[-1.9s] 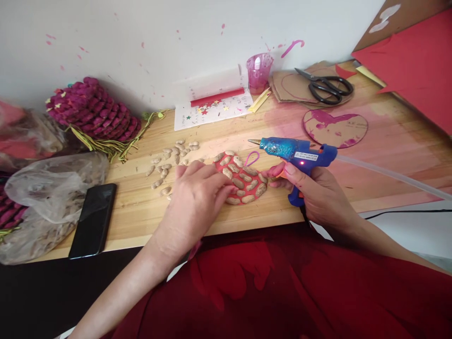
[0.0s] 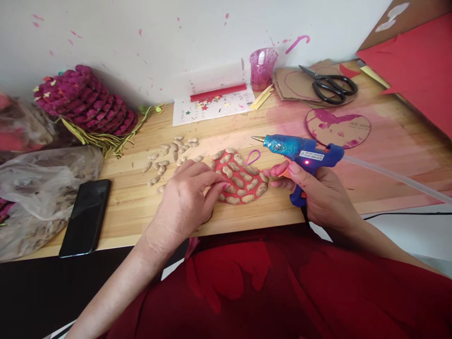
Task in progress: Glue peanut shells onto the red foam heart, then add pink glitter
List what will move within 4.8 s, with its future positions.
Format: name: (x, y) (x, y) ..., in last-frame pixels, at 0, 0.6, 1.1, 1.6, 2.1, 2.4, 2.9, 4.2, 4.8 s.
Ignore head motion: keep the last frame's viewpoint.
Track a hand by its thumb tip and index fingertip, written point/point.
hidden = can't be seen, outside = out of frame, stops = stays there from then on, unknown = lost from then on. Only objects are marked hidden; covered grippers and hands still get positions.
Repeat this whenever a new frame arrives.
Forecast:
left hand: (224, 183)/(226, 185) (224, 183)/(230, 179) (196, 173)/(199, 167) (229, 187)/(237, 189) (239, 189)/(243, 191) (239, 188)/(242, 192) (238, 187)/(242, 191) (181, 176)/(182, 176) (164, 181)/(165, 180)

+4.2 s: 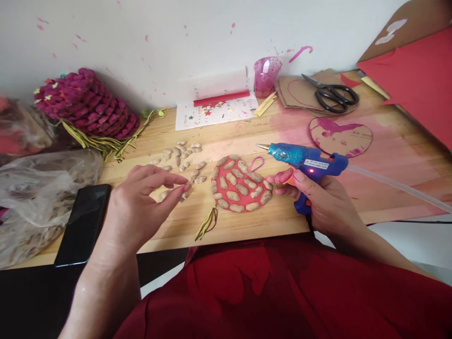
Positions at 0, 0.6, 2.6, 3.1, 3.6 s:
left hand: (185, 183)/(186, 184) (167, 188)/(169, 187) (144, 161)/(152, 163) (139, 167)/(154, 155) (146, 161)/(158, 154)

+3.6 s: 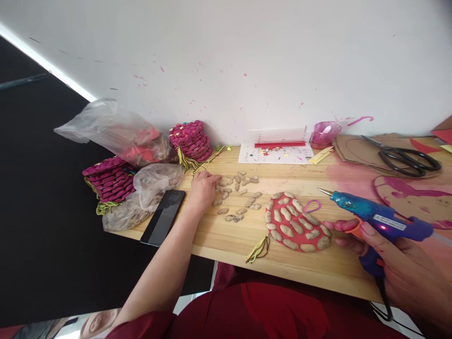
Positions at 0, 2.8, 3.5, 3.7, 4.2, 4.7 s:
blue hot glue gun: (382, 220) (399, 219) (438, 244) (439, 228) (450, 212) outside
left hand: (213, 181)/(220, 178) (235, 178)/(243, 173) (246, 166)/(249, 164) (249, 172)/(255, 172) (253, 179)/(260, 177) (254, 179)/(259, 178)
right hand: (353, 221)/(342, 226) (414, 218)/(365, 226) (421, 255)/(402, 240) (418, 256)/(403, 230) (432, 240)/(430, 214) outside/(449, 198)

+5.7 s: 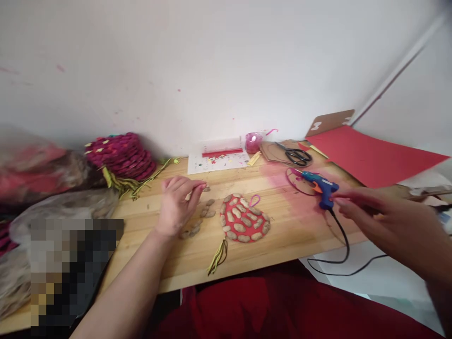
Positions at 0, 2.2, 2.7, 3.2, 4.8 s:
blue hot glue gun: (321, 185) (321, 185) (321, 185) (321, 185) (313, 176)
red foam heart covered with peanut shells: (244, 219) (244, 219) (244, 219) (244, 219) (222, 198)
left hand: (202, 186)/(203, 188) (195, 181)/(197, 185) (196, 182)/(198, 186) (200, 185)/(206, 186) (214, 194)/(209, 201)

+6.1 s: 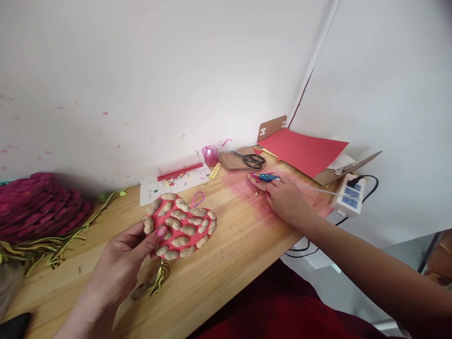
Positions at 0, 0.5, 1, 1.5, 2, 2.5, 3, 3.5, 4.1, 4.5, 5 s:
blue hot glue gun: (268, 178) (268, 179) (236, 195) stops
red foam heart covered with peanut shells: (180, 227) (184, 226) (193, 217) (169, 209) (134, 199) (99, 194) (141, 191) (94, 189) (106, 189) stops
pile of loose peanut shells: (143, 287) (143, 287) (143, 287) (143, 287) (143, 287) (143, 287) (131, 270) (121, 254) (126, 250) (126, 252) (129, 247)
left hand: (167, 229)/(166, 228) (170, 229)/(165, 236) (167, 223)/(170, 230) (152, 217)/(161, 222) (121, 215)/(129, 215) (88, 214)/(100, 214) (105, 224)/(130, 218) (69, 219)/(85, 218) (84, 216)/(96, 215) (86, 218)/(98, 216) (89, 217)/(97, 215)
right hand: (267, 191)/(257, 181) (268, 192)/(264, 191) (206, 221)/(210, 223) (198, 183)/(204, 187) (213, 185)/(214, 189) (163, 285)/(154, 227) unknown

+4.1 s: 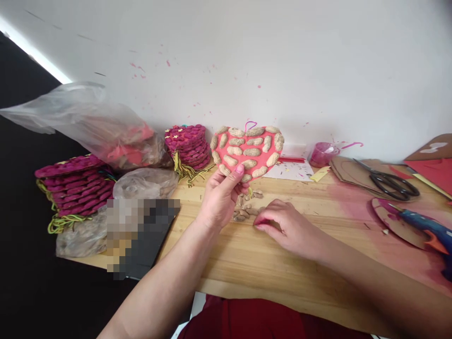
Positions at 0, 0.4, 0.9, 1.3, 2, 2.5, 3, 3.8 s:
red foam heart covered with peanut shells: (246, 152) (248, 155) (247, 154) (243, 149) (228, 144) stops
pile of loose peanut shells: (246, 206) (246, 208) (246, 205) (245, 201) (241, 202) (239, 204) (239, 199) (243, 193)
left hand: (246, 167)/(242, 169) (251, 169)/(243, 171) (250, 169)/(243, 170) (247, 167)/(239, 168) (231, 157)/(226, 162) stops
right hand: (257, 224)/(256, 227) (254, 219)/(255, 222) (264, 213)/(255, 214) (267, 205)/(256, 202) (256, 209)/(251, 200) (246, 213)/(245, 209) (242, 228)/(236, 227) (222, 229)/(219, 226)

